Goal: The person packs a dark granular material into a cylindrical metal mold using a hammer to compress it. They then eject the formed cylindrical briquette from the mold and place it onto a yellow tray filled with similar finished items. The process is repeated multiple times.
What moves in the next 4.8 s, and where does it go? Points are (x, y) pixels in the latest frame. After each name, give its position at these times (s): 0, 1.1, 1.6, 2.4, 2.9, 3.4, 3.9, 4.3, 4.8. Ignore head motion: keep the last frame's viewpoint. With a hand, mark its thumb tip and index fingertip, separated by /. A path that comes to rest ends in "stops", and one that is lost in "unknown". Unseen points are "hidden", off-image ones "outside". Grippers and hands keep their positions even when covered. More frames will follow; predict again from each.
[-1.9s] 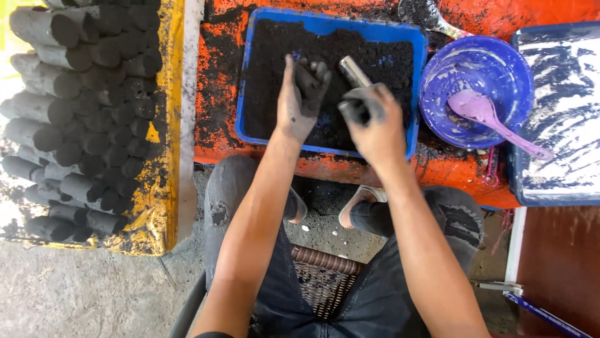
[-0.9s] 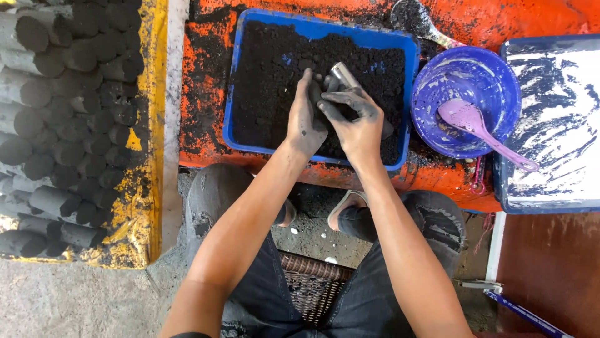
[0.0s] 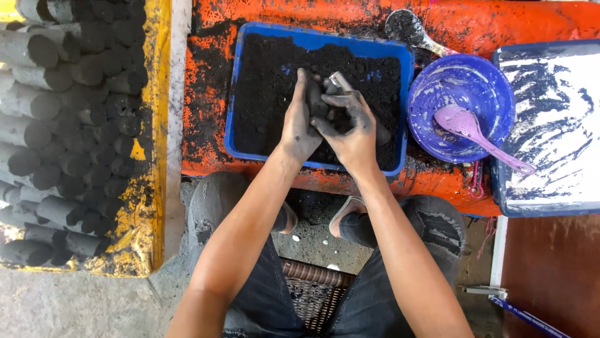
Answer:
dark cylindrical briquette: (317, 100) (308, 94) (308, 80) (303, 102) (310, 108) (318, 113) stops
left hand: (302, 71)/(321, 82) (292, 69)/(310, 78) (328, 84)/(317, 65) (291, 76)/(306, 78) (299, 84)/(316, 83) (308, 82)/(312, 95) (308, 83)/(313, 96) (313, 85)/(316, 98) (314, 85)/(317, 98)
right hand: (325, 101)/(329, 94) (325, 113)/(320, 98) (358, 144)/(341, 132) (332, 113)/(331, 102) (313, 115)/(310, 103) (314, 114)/(329, 87) (310, 122)/(327, 94) (321, 116)/(333, 99) (314, 116)/(331, 92)

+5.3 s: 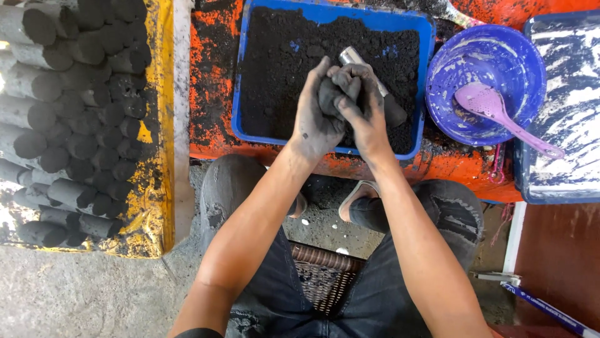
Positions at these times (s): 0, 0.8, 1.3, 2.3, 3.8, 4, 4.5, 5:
dark cylindrical briquette: (330, 98) (322, 97) (323, 102) (333, 100) (367, 114) (355, 119) (351, 118) (354, 71)
left hand: (323, 68)/(324, 84) (320, 67)/(319, 82) (320, 70)/(323, 87) (326, 62)/(337, 78) (360, 85)/(352, 113) (346, 79)/(341, 106) (337, 77)/(336, 104) (338, 62)/(348, 39)
right hand: (337, 100)/(347, 71) (327, 109)/(341, 81) (334, 100)/(349, 70) (343, 88)/(359, 54) (363, 83)/(355, 75) (358, 78)/(351, 71) (361, 78)/(359, 71) (360, 83)/(366, 66)

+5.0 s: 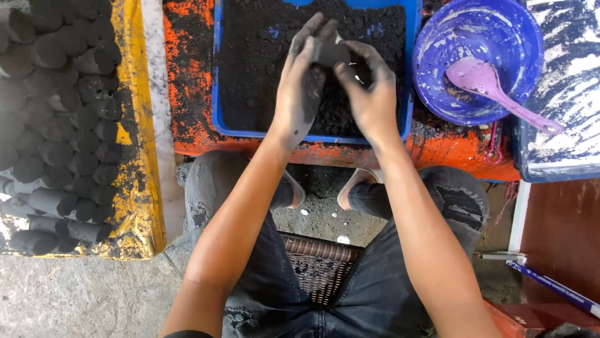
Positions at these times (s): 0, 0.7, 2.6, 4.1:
dark cylindrical briquette: (330, 54) (339, 78) hidden outside
left hand: (309, 44)/(320, 18) (343, 71)/(338, 54) unknown
right hand: (338, 66)/(345, 47) (328, 102)/(339, 50) (345, 92)/(343, 79) (331, 99)/(330, 84)

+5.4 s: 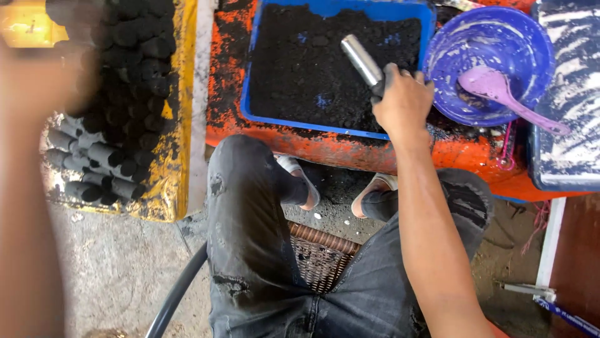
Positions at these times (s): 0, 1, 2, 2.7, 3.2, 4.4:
shiny metal tube mold: (362, 60) (311, 51) (279, 41) (288, 28) (328, 53) (305, 61)
dark plunger rod: (380, 88) (387, 66) (379, 40) (342, 3) stops
right hand: (376, 101)/(389, 75) (403, 62)/(399, 64) (392, 71)/(394, 40) (337, 68)/(336, 50) (389, 0)/(376, 17) (322, 46)/(319, 38)

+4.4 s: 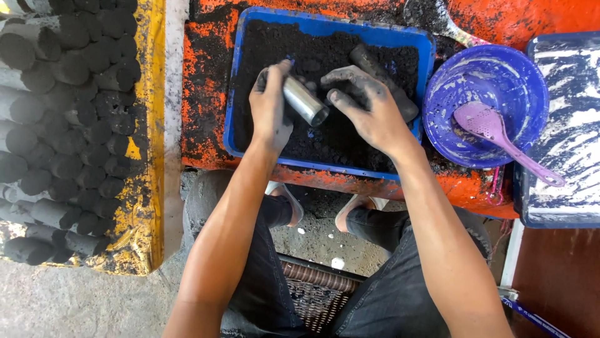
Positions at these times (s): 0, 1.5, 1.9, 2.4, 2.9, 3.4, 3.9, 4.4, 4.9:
shiny metal tube mold: (302, 100) (325, 101) (360, 79) (348, 89) (293, 63) (290, 50) stops
left hand: (289, 63)/(288, 71) (323, 79)/(310, 69) (284, 68)/(301, 61) (310, 73)/(322, 66) (280, 59)/(269, 47) (276, 54)/(275, 46) stops
right hand: (329, 97)/(324, 84) (338, 139)/(347, 135) (356, 93)/(367, 95) (344, 91)/(355, 92) (340, 110)/(333, 88) (341, 104)/(340, 99) (345, 95)/(349, 103) (320, 117)/(319, 98) (337, 130)/(338, 86)

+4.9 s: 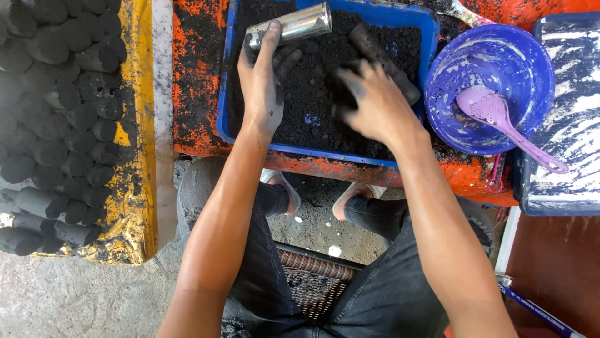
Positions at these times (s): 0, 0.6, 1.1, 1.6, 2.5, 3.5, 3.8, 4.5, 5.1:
shiny metal tube mold: (289, 27) (287, 27) (289, 28) (308, 49) (323, 68) (304, 34) (317, 78) (316, 57) (327, 74)
left hand: (275, 30)/(273, 23) (271, 31)/(273, 22) (274, 32)/(271, 24) (295, 38)/(288, 35) (336, 71)/(329, 42) (291, 32)/(287, 25) (329, 65)/(307, 49) (310, 53)/(291, 42) (343, 94)/(337, 50)
right hand: (336, 114)/(337, 67) (344, 76)/(351, 86) (345, 86)/(345, 74) (337, 72)/(341, 64) (336, 129)/(332, 99) (350, 83)/(346, 74) (372, 72)/(374, 62) (367, 69)/(369, 77) (344, 72)/(339, 57)

